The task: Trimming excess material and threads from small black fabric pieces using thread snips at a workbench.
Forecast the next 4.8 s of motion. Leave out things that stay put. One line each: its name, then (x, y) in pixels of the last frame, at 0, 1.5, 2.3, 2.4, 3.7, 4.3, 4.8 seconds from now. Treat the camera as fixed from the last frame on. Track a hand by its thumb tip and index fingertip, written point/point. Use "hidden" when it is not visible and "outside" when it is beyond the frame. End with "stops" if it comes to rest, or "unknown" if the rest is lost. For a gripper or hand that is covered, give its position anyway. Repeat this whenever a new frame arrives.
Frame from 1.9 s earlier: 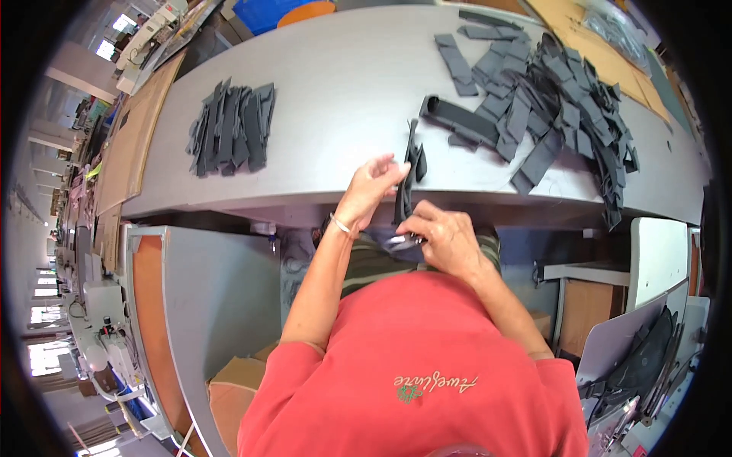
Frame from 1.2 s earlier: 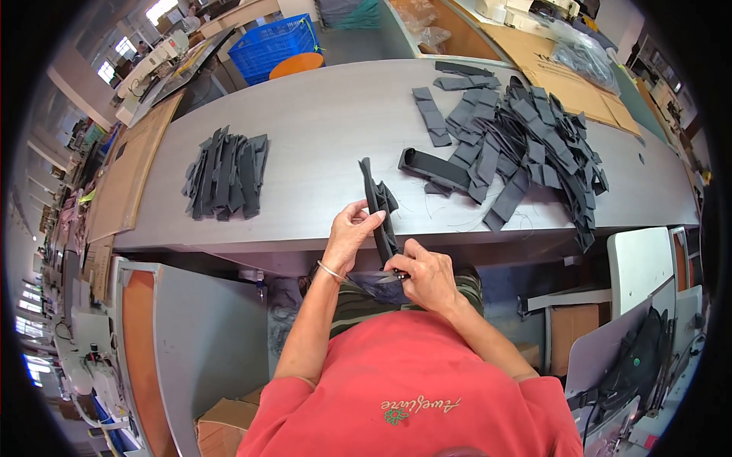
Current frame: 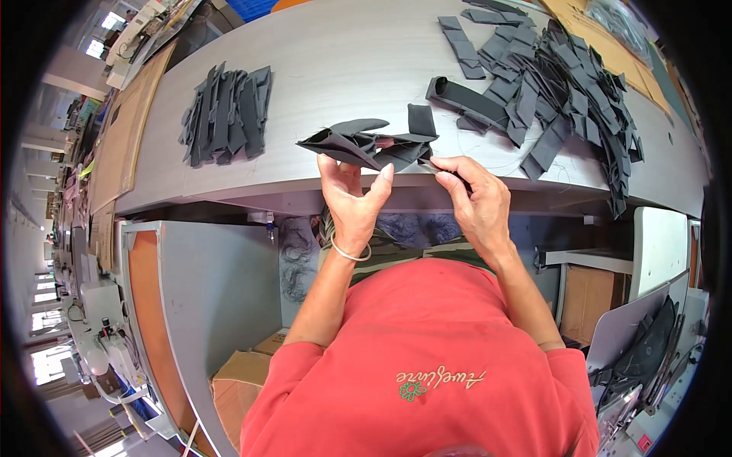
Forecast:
black fabric strip: (372, 145) (374, 141) (394, 175) (395, 175) (398, 172) (386, 178) (380, 151)
thread snips with yellow-green ribbon: (444, 173) (418, 162) (421, 126) (415, 125) (417, 181) (441, 165) (429, 146)
left hand: (393, 172)/(349, 140) (404, 165)/(375, 137) (404, 174)/(398, 131) (404, 175)/(397, 129) (408, 191)/(406, 143) (388, 173)/(390, 156) (396, 153)/(388, 114)
right hand: (440, 173)/(439, 162) (426, 163)/(417, 157) (424, 134)/(419, 114) (422, 127)/(413, 111) (421, 183)/(415, 175) (434, 169)/(422, 155) (434, 151)/(422, 137)

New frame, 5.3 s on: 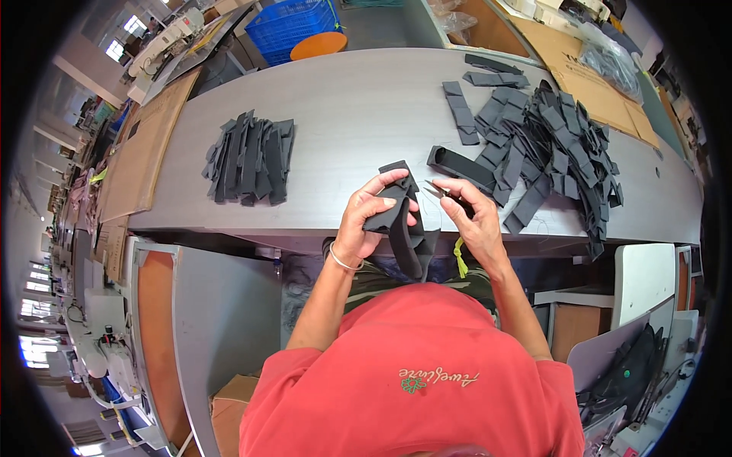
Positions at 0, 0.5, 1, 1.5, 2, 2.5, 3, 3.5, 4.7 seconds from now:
black fabric strip: (401, 219) (396, 234) (413, 229) (412, 227) (414, 232) (418, 230) (420, 228) (410, 235) (408, 245)
thread snips with yellow-green ribbon: (451, 198) (439, 196) (471, 197) (453, 220) (450, 231) (464, 215) (459, 198) (432, 239) (438, 228)
left hand: (387, 201)/(404, 175) (382, 211)/(398, 189) (425, 229)/(418, 181) (424, 232)/(414, 180) (427, 237)/(417, 186) (431, 241)/(406, 180) (425, 244)/(418, 217) (399, 213)/(407, 228) (405, 232)/(406, 231)
right hand: (442, 201)/(436, 186) (420, 198)/(422, 196) (463, 200)/(459, 201) (447, 225)/(440, 212) (440, 230)/(436, 219) (444, 221)/(444, 203) (434, 205)/(437, 210) (423, 240)/(413, 225) (440, 230)/(433, 221)

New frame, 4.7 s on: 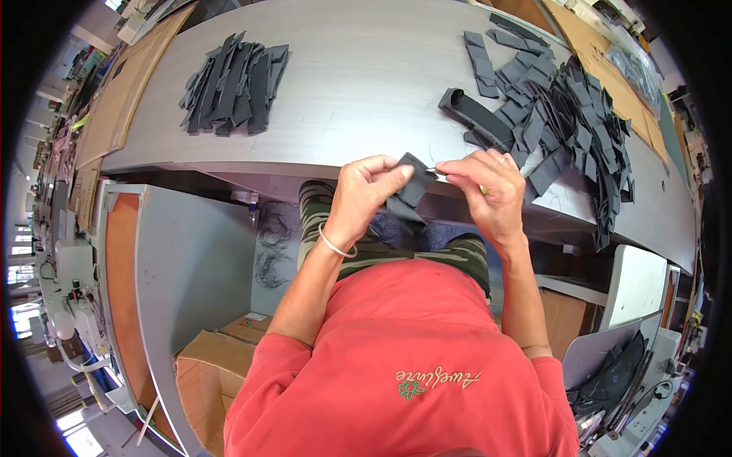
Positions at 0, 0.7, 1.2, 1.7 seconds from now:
black fabric strip: (409, 191) (408, 160) (414, 159) (424, 147)
thread snips with yellow-green ribbon: (450, 175) (422, 194) (446, 199) (422, 212)
left hand: (407, 175)/(408, 174) (410, 185)/(394, 179) (392, 171)/(379, 146) (409, 173)/(410, 159)
right hand: (451, 177)/(445, 165) (426, 202)/(424, 189) (422, 198)/(425, 189) (412, 206)/(410, 193)

